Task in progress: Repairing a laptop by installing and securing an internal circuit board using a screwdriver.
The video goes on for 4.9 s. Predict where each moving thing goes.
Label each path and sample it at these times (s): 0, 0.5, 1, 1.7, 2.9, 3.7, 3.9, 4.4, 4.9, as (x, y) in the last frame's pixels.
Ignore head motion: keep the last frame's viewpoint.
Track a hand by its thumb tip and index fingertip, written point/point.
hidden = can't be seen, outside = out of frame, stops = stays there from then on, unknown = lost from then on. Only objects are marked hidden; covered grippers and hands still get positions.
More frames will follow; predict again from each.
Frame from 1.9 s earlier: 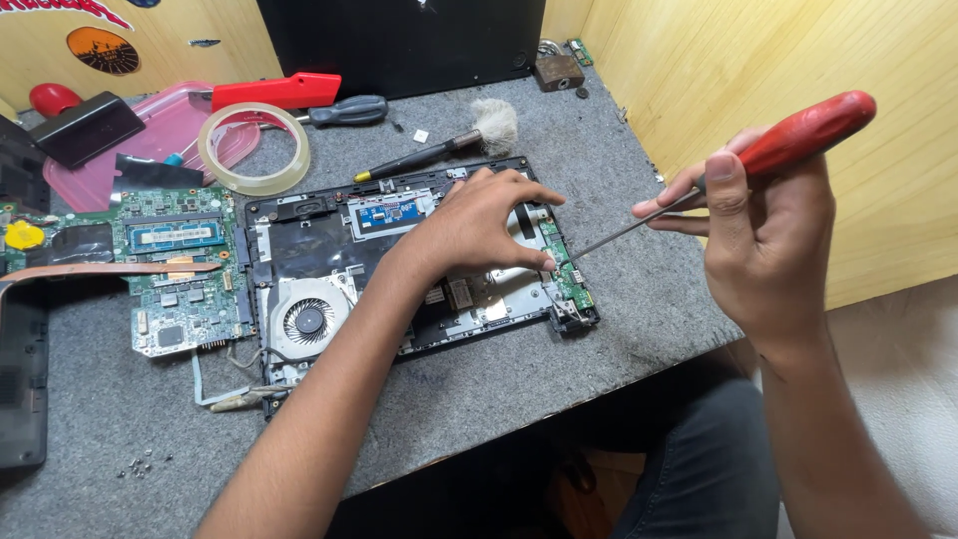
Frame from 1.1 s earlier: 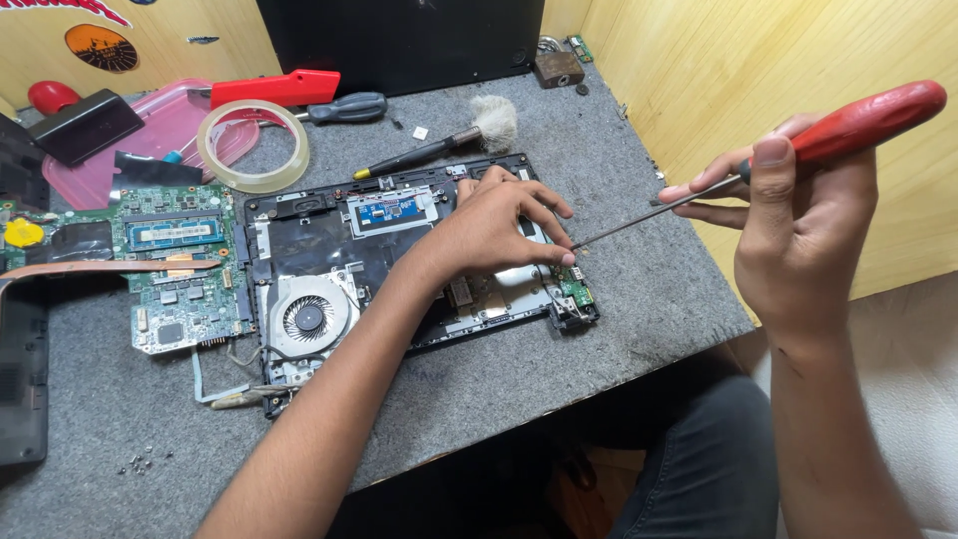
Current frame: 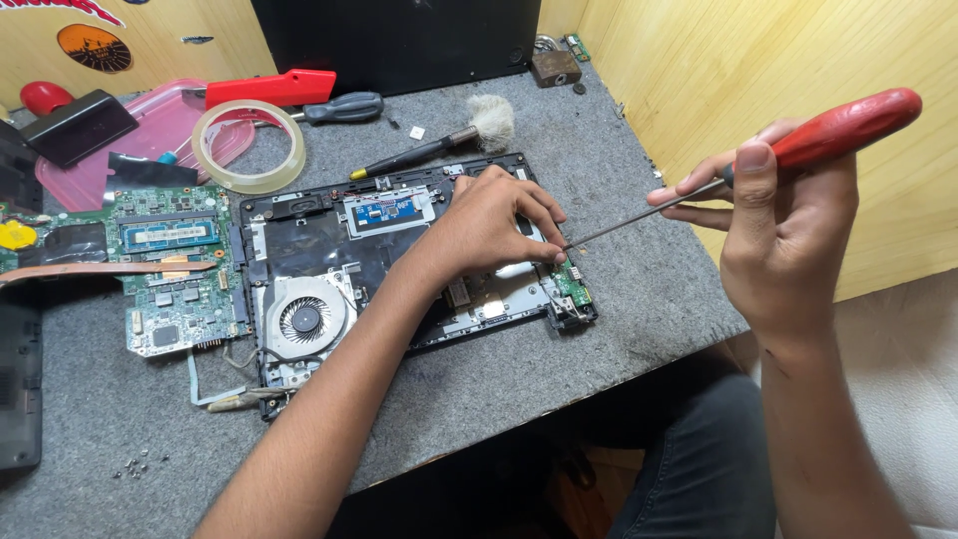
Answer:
red-handled long screwdriver: (784, 153) (791, 148) (764, 169) (785, 171) (793, 166) (804, 165) (770, 178) (735, 180) (739, 184)
left hand: (567, 262)/(562, 254) (568, 261)/(563, 254) (567, 260)/(560, 252) (557, 264)/(569, 249) (564, 249)/(560, 244) (558, 242)/(569, 208) (556, 254)/(567, 213) (556, 256)/(566, 214) (555, 269)/(568, 218)
right hand: (752, 142)/(754, 145) (759, 138)/(759, 144) (725, 165)/(731, 162) (748, 163)/(753, 161) (759, 156)/(768, 153) (765, 152)/(779, 150) (733, 167)/(748, 163) (697, 172)/(708, 174) (701, 174)/(715, 172)

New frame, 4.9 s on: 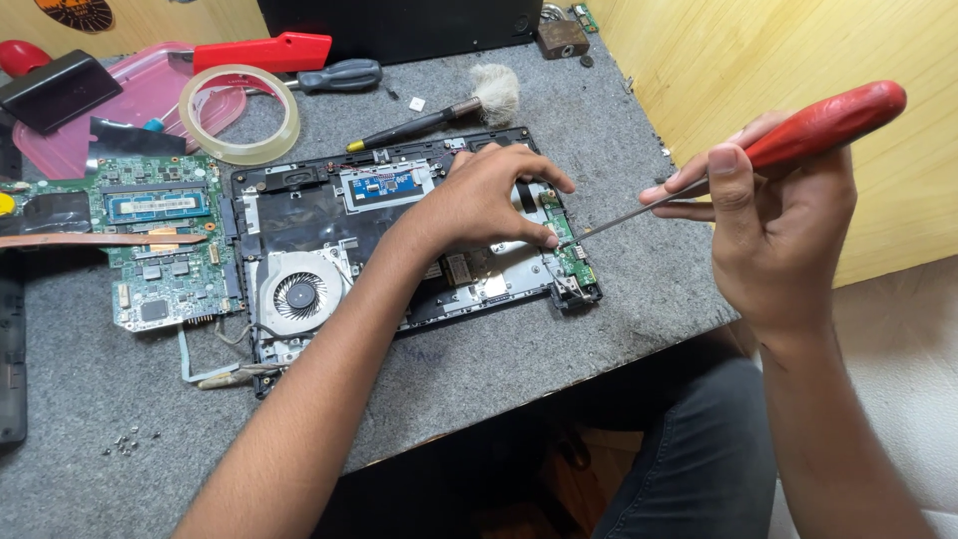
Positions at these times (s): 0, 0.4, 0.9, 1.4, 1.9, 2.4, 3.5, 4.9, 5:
red-handled long screwdriver: (760, 154) (722, 117) (689, 105) (724, 70) (711, 83) (708, 80) (710, 110) (729, 126) (730, 124)
left hand: (559, 248)/(573, 195) (576, 215)/(579, 186) (646, 53)/outside (867, 46)/(862, 43) (815, 60)/outside (789, 56)/outside (712, 123)/(733, 35) (558, 249)/(577, 165) (560, 250)/(576, 165)
right hand: (721, 143)/(734, 142) (675, 117)/(692, 121) (640, 108)/(672, 103) (672, 144)/(684, 124) (682, 142)/(685, 140) (686, 142)/(686, 132) (655, 116)/(675, 127) (689, 109)/(698, 125) (688, 110)/(699, 123)

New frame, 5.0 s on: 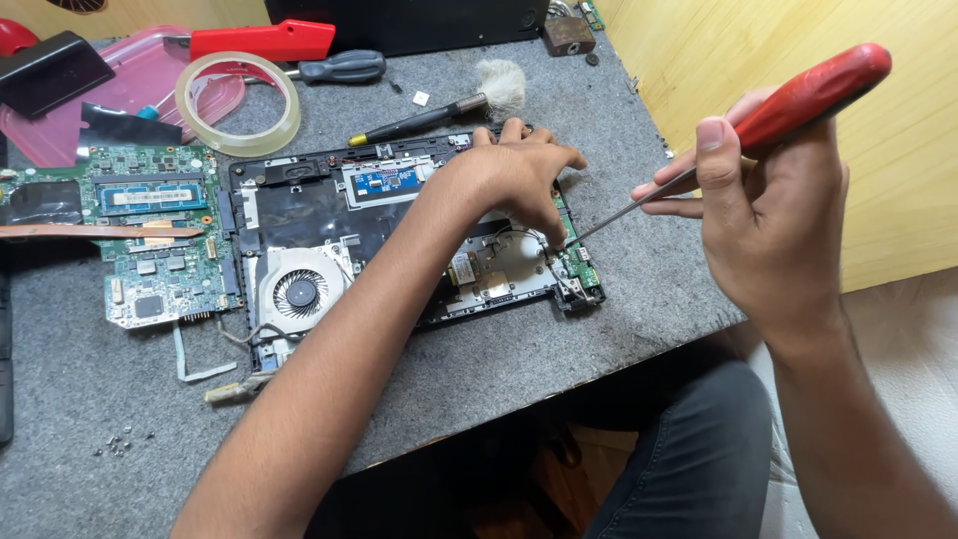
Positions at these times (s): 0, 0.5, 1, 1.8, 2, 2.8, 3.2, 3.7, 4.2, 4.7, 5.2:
red-handled long screwdriver: (750, 135) (758, 123) (743, 134) (729, 132) (732, 128) (783, 111) (910, 81) (903, 105) (915, 112) (873, 121) (905, 101)
tiny dark screw: hidden hidden hidden hidden hidden (575, 230) (599, 187) (617, 168) (623, 168) (603, 179) (593, 177)
left hand: (565, 254)/(582, 168) (566, 255)/(577, 171) (563, 255)/(569, 179) (561, 255)/(568, 180) (561, 254)/(569, 182) (569, 227)/(578, 174) (595, 215)/(586, 210) (601, 190)/(613, 184) (601, 179)/(609, 195) (603, 189)/(603, 206) (589, 193)/(593, 197)
right hand: (708, 119)/(718, 133) (718, 102)/(727, 121) (700, 118)/(711, 136) (680, 121)/(704, 135) (686, 117)/(710, 132) (747, 94)/(770, 105) (882, 59)/(860, 79) (956, 70)/(878, 103) outside/(911, 111) (929, 81)/(895, 97) (871, 85)/(854, 96)

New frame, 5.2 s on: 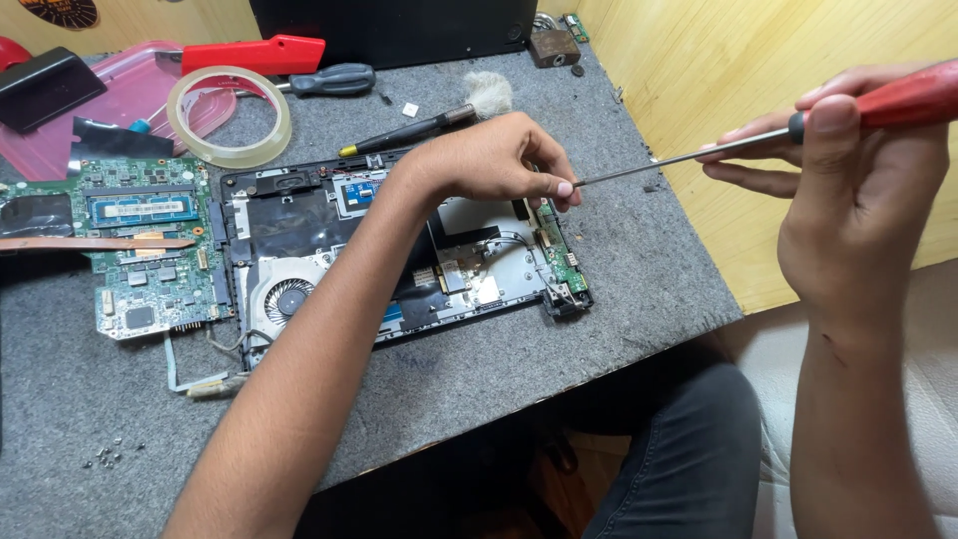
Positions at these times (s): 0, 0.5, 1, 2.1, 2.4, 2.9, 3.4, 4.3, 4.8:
red-handled long screwdriver: (865, 109) (853, 131) (831, 133) (884, 123) (890, 119) (747, 152) (735, 154) (577, 230) (628, 160)
tiny dark screw: (576, 184) (595, 174) (584, 178) (586, 168) (586, 198) (557, 251) (557, 255) hidden hidden
left hand: (574, 200)/(578, 204) (578, 193)/(590, 192) (581, 192)/(591, 193) (581, 181)/(592, 179) (553, 197)/(567, 180) (539, 232)/(563, 193) (541, 228)/(561, 191) (814, 48)/(824, 46) (789, 79)/(751, 98)
right hand: (833, 95)/(820, 105) (902, 103)/(871, 112) (873, 103)/(850, 115) (856, 92)/(848, 105) (862, 96)/(846, 106) (706, 135)/(712, 148) (695, 139)/(701, 152) (641, 118)/(692, 133) (655, 155)/(693, 114)

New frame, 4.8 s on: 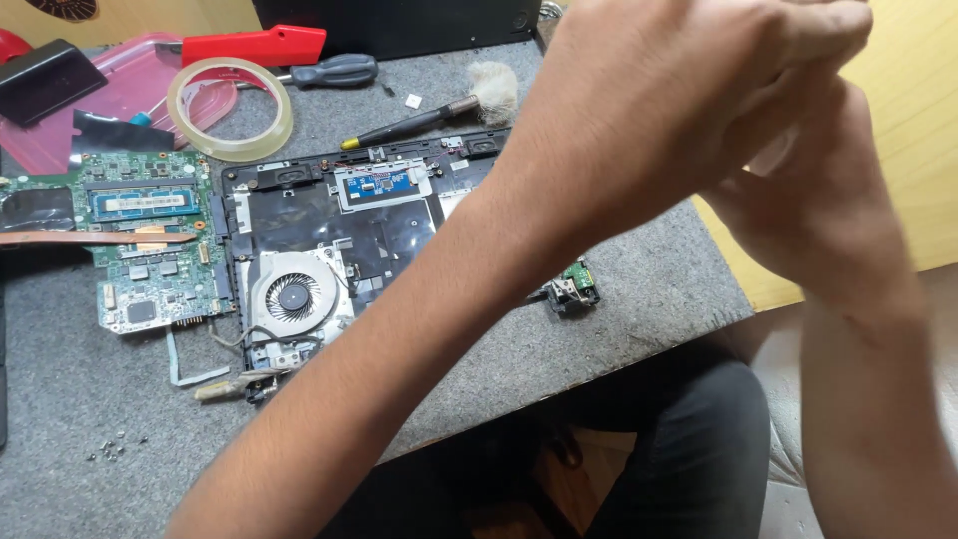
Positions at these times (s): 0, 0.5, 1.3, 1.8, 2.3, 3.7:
red-handled long screwdriver: (637, 151) (712, 51) (749, 68) (749, 66) (771, 90) (611, 202)
left hand: (812, 63)/(770, 85) (830, 10)/(734, 70) (828, 32)/(764, 85) (819, 16)/(779, 74) (860, 47)/(767, 109) (857, 32)/(820, 40)
right hand: (666, 146)/(706, 103) (669, 151)/(667, 78) (654, 157)/(688, 84) (656, 134)/(690, 81) (673, 162)/(688, 90) (691, 156)/(685, 83)

